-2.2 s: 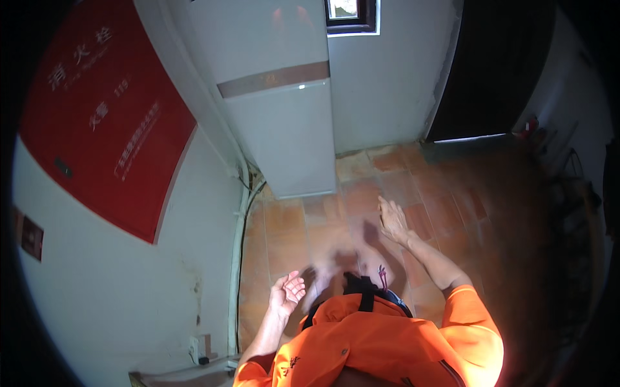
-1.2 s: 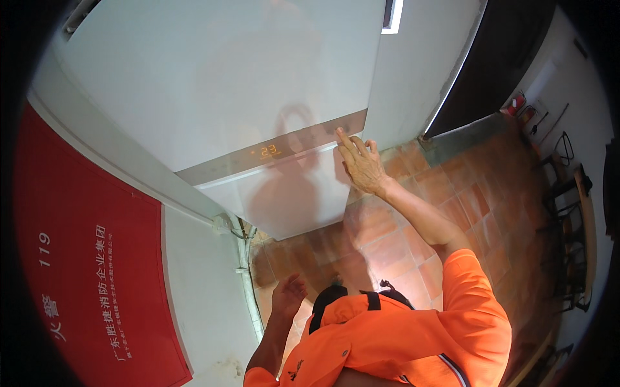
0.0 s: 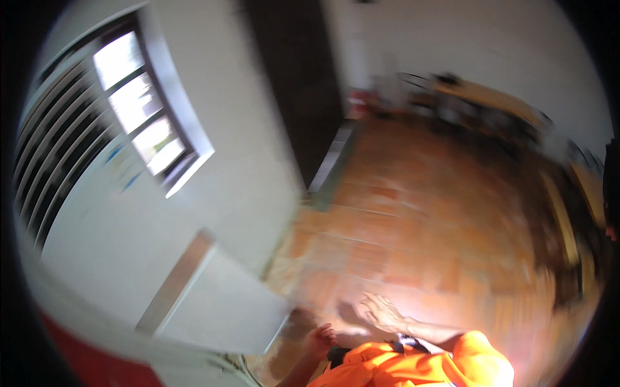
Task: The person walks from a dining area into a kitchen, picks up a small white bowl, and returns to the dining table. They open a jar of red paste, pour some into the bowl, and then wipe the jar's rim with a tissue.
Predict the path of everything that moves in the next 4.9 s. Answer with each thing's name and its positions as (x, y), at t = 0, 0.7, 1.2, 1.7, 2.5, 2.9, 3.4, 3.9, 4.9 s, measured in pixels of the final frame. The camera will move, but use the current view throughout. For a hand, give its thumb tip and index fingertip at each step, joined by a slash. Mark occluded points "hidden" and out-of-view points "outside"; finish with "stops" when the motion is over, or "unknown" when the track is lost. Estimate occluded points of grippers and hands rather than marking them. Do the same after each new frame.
left hand: (320, 329)/(329, 326) (503, 310)/(505, 315) (567, 292)/(564, 299) (587, 297)/(584, 303) unknown
right hand: (368, 315)/(364, 303) (520, 339)/(525, 333) (544, 351)/(542, 353) unknown

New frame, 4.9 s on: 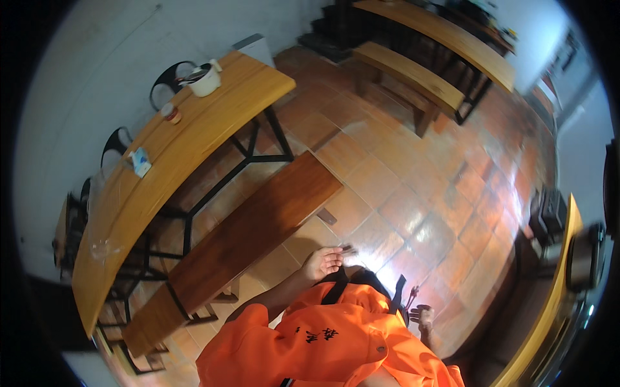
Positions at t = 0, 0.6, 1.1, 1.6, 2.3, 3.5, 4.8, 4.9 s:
left hand: (329, 249)/(338, 251) (352, 160)/(360, 161) (318, 120)/(322, 117) (296, 95)/(300, 94) (232, 88)/(234, 90) (202, 96)/(201, 97) (229, 81)/(227, 87) (230, 79)/(228, 86)
right hand: (419, 307)/(416, 306) (434, 217)/(430, 222) (405, 136)/(405, 139) (344, 81)/(344, 84) (244, 54)/(241, 56) (221, 66)/(224, 70) (196, 92)/(198, 94) (196, 92)/(198, 94)

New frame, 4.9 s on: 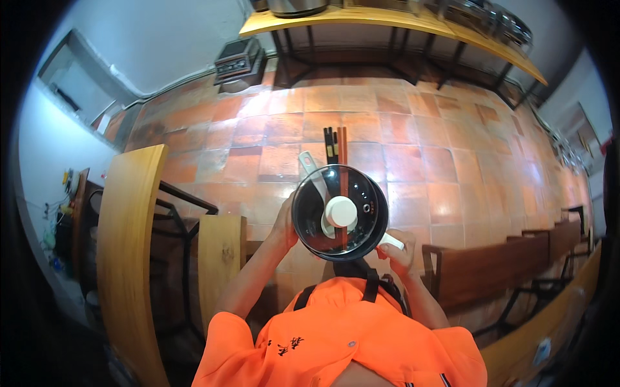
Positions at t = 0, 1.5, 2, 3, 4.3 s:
small cream pot with glass lid and utensils: (339, 213) (256, 153) (229, 126) hidden hidden
left hand: (300, 189)/(314, 188) (204, 195)/(211, 177) (159, 174)/(169, 155) unknown
right hand: (384, 242)/(381, 246) (310, 127)/(306, 136) (308, 101)/(302, 112) unknown

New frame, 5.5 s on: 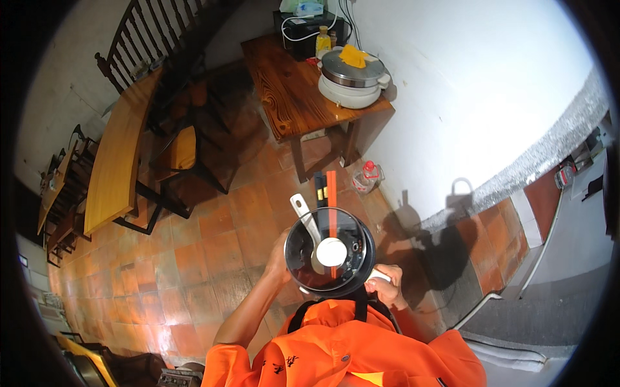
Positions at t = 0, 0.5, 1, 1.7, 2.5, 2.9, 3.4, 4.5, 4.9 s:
small cream pot with glass lid and utensils: (329, 253) (256, 138) (258, 91) (260, 66) (262, 56) stops
jar of red chili paste: hidden (321, 56) (321, 56) (321, 56) (321, 56) (321, 56) (325, 63) (293, 33) (297, 1)
translucent plastic jar lid: hidden (321, 50) (321, 50) (321, 50) (321, 50) (321, 50) (331, 57) (297, 20) outside
left hand: (290, 227)/(301, 226) (234, 142)/(244, 138) (245, 94)/(253, 95) (253, 73)/(258, 76) (254, 62)/(260, 64) (246, 60)/(251, 64) (226, 94)/(229, 95) (284, 36)/(305, 39) (290, 4)/(315, 7)
right hand: (372, 281)/(368, 281) (288, 158)/(287, 161) (271, 109)/(272, 113) (265, 74)/(262, 79) (265, 63)/(265, 68) (299, 58)/(309, 52) (324, 64)/(339, 54) (293, 29)/(301, 18) outside

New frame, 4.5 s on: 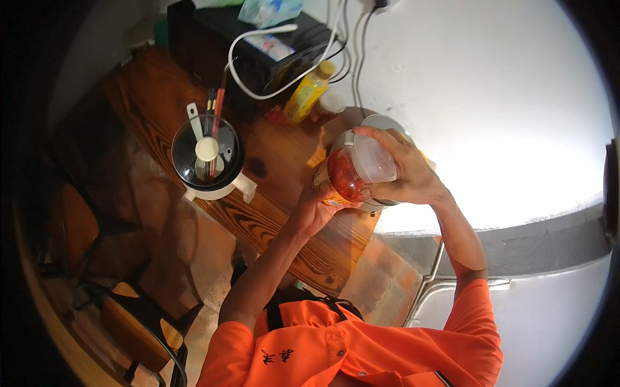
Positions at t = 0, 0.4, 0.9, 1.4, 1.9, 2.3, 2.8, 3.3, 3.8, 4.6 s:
jar of red chili paste: (348, 176) (470, 217) (489, 243) (480, 246) (452, 241) (446, 245) (436, 234) (435, 234) (433, 236) (430, 239)
translucent plastic jar lid: (373, 160) (507, 199) (517, 229) (505, 236) (479, 235) (481, 245) (468, 225) (466, 227) (467, 232) (462, 235)
left hand: (326, 183)/(342, 157) (455, 221)/(450, 175) (479, 239)/(476, 212) (468, 239)/(470, 215) (431, 220)/(444, 217) (420, 216)/(436, 217) (413, 209)/(426, 204) (412, 213)/(424, 207) (407, 213)/(421, 207) (405, 218)/(420, 213)
right hand: (370, 189)/(362, 131) (516, 207)/(503, 162) (522, 231)/(515, 205) (509, 237)/(505, 214) (477, 236)/(478, 213) (473, 257)/(474, 225) (464, 236)/(470, 206) (468, 233)/(475, 205) (465, 244)/(470, 217) (456, 251)/(463, 216)

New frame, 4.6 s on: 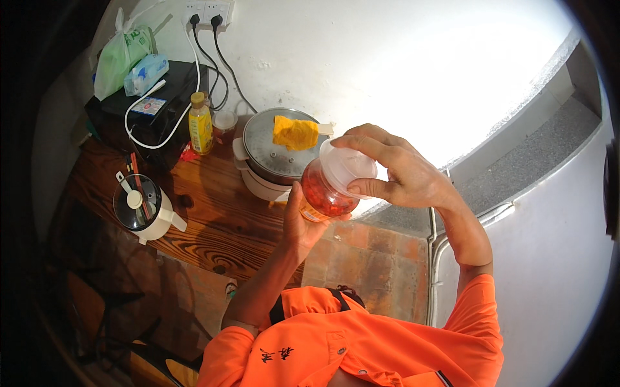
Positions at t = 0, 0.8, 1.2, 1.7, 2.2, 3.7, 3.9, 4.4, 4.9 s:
jar of red chili paste: (327, 191) (324, 190) (322, 194) (324, 202) (327, 202) (317, 193) (316, 190) (316, 182) (313, 181)
translucent plastic jar lid: (348, 167) (365, 155) (375, 146) (379, 152) (384, 151) (335, 169) (334, 163) (332, 154) (331, 155)
left hand: (289, 180)/(325, 169) (283, 178)/(320, 167) (279, 185)/(319, 169) (278, 192)/(319, 176) (284, 193)/(322, 177) (284, 183)/(317, 173) (280, 178)/(313, 169) (283, 173)/(311, 163) (275, 172)/(309, 162)
right hand: (358, 190)/(338, 145) (388, 178)/(359, 131) (404, 164)/(371, 114) (412, 163)/(371, 118) (415, 159)/(376, 120) (346, 195)/(322, 155) (340, 184)/(322, 143) (326, 150)/(334, 128) (328, 160)/(323, 127)

